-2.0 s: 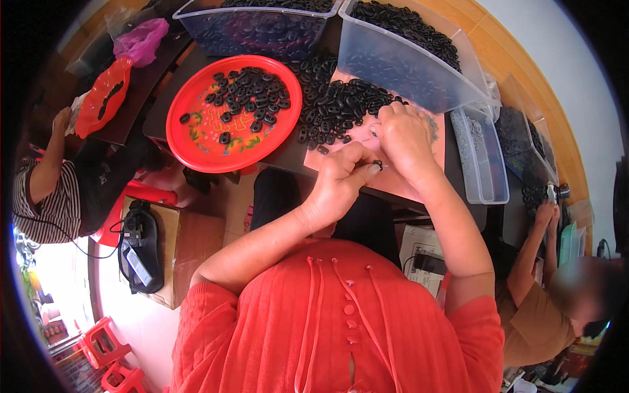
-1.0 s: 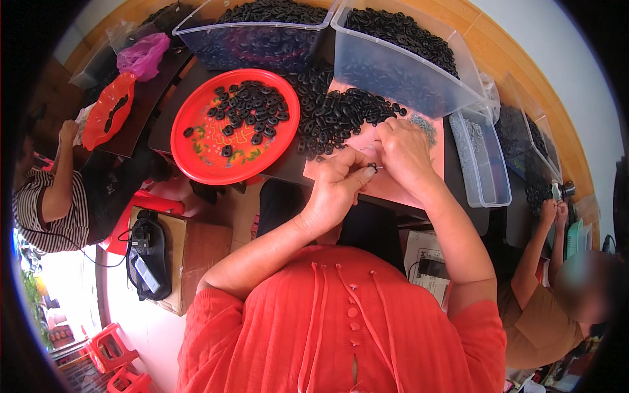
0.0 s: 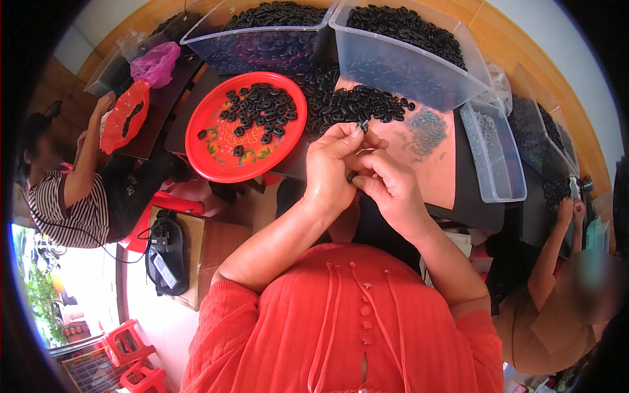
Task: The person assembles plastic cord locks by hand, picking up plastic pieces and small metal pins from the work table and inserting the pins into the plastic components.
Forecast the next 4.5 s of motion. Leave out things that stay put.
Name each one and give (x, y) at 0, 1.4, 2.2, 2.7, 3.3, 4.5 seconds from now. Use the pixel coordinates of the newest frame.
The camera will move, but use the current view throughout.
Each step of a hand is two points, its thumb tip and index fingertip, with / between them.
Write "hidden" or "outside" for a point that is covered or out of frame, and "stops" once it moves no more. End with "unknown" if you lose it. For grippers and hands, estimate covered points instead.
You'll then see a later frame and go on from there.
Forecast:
small black plastic cord lock plunger: (364, 126) (371, 153) (372, 152) (374, 151) hidden hidden
black oval cord lock housing: (352, 178) (385, 150) (377, 152) (379, 150) (383, 153) (383, 156)
left hand: (355, 127)/(365, 133) (369, 154)/(369, 158) (370, 153)/(370, 160) (371, 154)/(371, 161) (368, 158)/(367, 158) (339, 222)/(340, 218)
right hand: (359, 180)/(363, 170) (390, 148)/(387, 155) (382, 150)/(382, 157) (384, 150)/(382, 156) (390, 148)/(393, 155) (389, 156)/(400, 166)

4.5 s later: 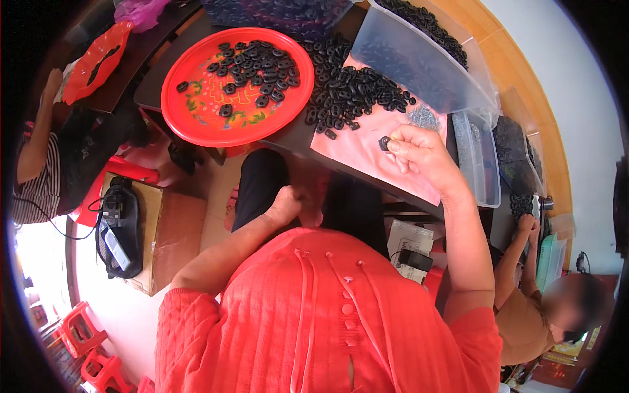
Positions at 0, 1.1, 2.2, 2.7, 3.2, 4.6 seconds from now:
small black plastic cord lock plunger: hidden hidden (362, 127) (362, 127) (369, 143) (386, 143)
small metal spring pin: hidden hidden (387, 159) (392, 153) (400, 147) (395, 141)
left hand: (309, 205)/(310, 200) (349, 203)/(345, 199) (383, 161)/(380, 165) (350, 134)/(351, 129) (362, 141)/(365, 134) (384, 147)/(380, 146)
right hand: (390, 145)/(399, 157) (406, 145)/(412, 143) (393, 160)/(393, 155) (393, 156)/(398, 156) (402, 151)/(403, 153) (398, 144)/(399, 143)

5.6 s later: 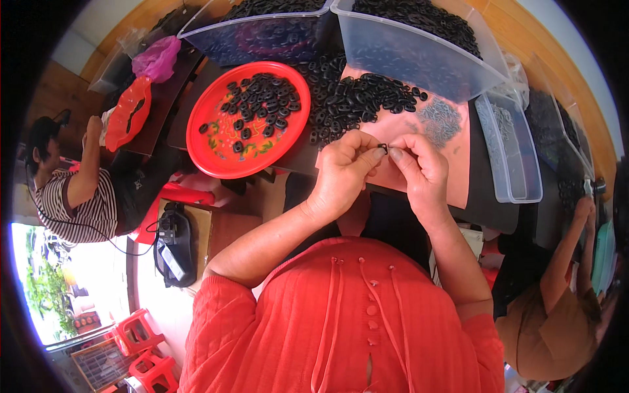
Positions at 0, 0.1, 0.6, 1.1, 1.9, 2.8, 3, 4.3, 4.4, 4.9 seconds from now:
black oval cord lock housing: hidden hidden hidden (373, 125) hidden (391, 138) (392, 139) (386, 142) (388, 146) (383, 165)
small metal spring pin: (388, 147) (389, 148) (387, 153) (390, 162) (388, 157) hidden hidden hidden hidden hidden
left hand: (379, 151)/(378, 153) (381, 154)/(379, 156) (379, 156)/(378, 159) (378, 165)/(374, 164) (377, 164)/(373, 161) (376, 143)/(373, 149) (377, 144)/(375, 151) (369, 159)/(362, 155) (367, 192)/(362, 186) (356, 222)/(356, 219)
right hand: (394, 150)/(398, 150) (394, 150)/(398, 150) (395, 151)/(398, 154) (388, 125)/(384, 118) (370, 132)/(376, 128) (392, 138)/(394, 141) (392, 139)/(395, 141) (391, 137)/(394, 145) (389, 143)/(396, 145) (397, 160)/(399, 151)

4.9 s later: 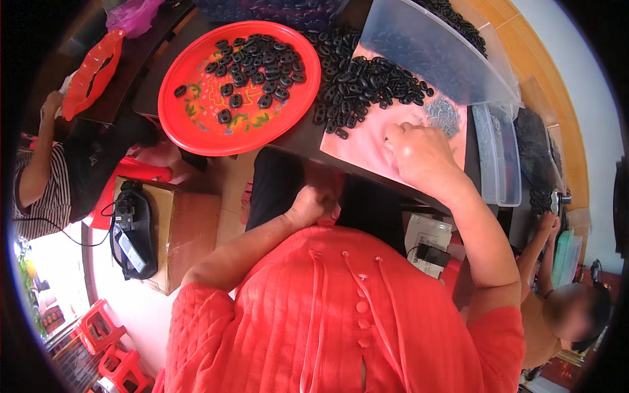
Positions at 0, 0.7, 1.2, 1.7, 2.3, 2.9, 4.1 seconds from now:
black oval cord lock housing: (390, 157) (383, 191) (382, 203) (378, 202) hidden hidden hidden
left hand: (334, 209)/(334, 205) (380, 208)/(380, 184) (383, 220)/(377, 196) (378, 220)/(370, 196) (349, 103)/(348, 96) (407, 119)/(404, 111) (414, 132)/(415, 128)
right hand: (395, 151)/(398, 143) (388, 190)/(396, 199) (389, 198)/(393, 210) (392, 195)/(392, 204) (452, 144)/(445, 151) (449, 140)/(442, 146) (425, 129)/(424, 135)

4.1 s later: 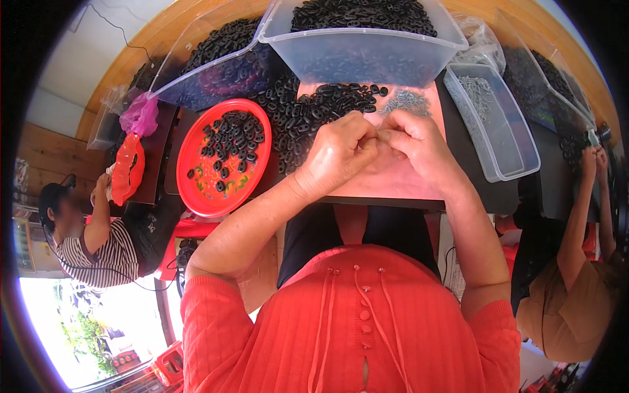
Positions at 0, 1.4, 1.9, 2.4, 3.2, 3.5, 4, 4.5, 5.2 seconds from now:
small black plastic cord lock plunger: hidden hidden hidden hidden hidden (330, 167) (342, 161) (357, 161) (355, 154)
small metal spring pin: hidden hidden (392, 119) (368, 208) (375, 170) (378, 170) (380, 166) (364, 156) (358, 151)
left hand: (371, 141)/(369, 138) (386, 134)/(379, 130) (379, 127)/(379, 125) (362, 208)/(367, 214) (301, 170)/(299, 170) (325, 164)/(322, 158) (341, 168)/(336, 165) (353, 158)/(355, 163) (350, 153)/(353, 158)
right hand: (381, 133)/(386, 138) (392, 125)/(393, 131) (401, 120)/(401, 123) (375, 209)/(379, 205) (382, 171)/(384, 168) (387, 169)/(388, 167) (384, 169)/(390, 165) (367, 158)/(371, 158) (361, 151)/(364, 152)

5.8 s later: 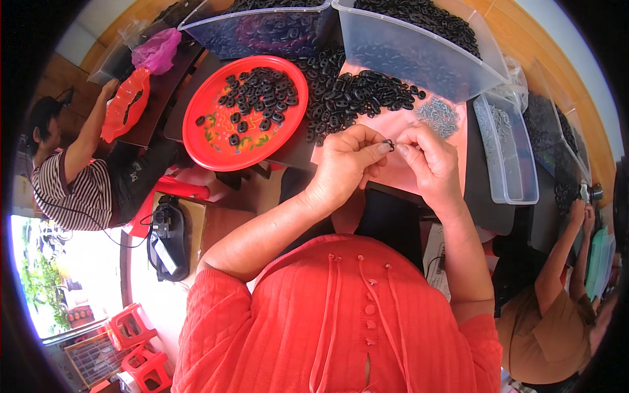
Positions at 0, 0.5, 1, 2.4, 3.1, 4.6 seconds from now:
small black plastic cord lock plunger: (389, 145) (390, 147) (387, 149) (389, 154) (380, 139) (372, 133)
black oval cord lock housing: hidden hidden hidden (383, 114) (389, 139) (383, 126)
left hand: (384, 144)/(384, 148) (388, 147)/(385, 152) (385, 150)/(384, 153) (387, 159)/(383, 159) (377, 141)/(377, 146) (369, 133)/(370, 137)
right hand: (402, 145)/(407, 146) (401, 150)/(407, 148) (394, 152)/(402, 153) (388, 117)/(395, 111) (397, 139)/(399, 135) (392, 130)/(386, 117)

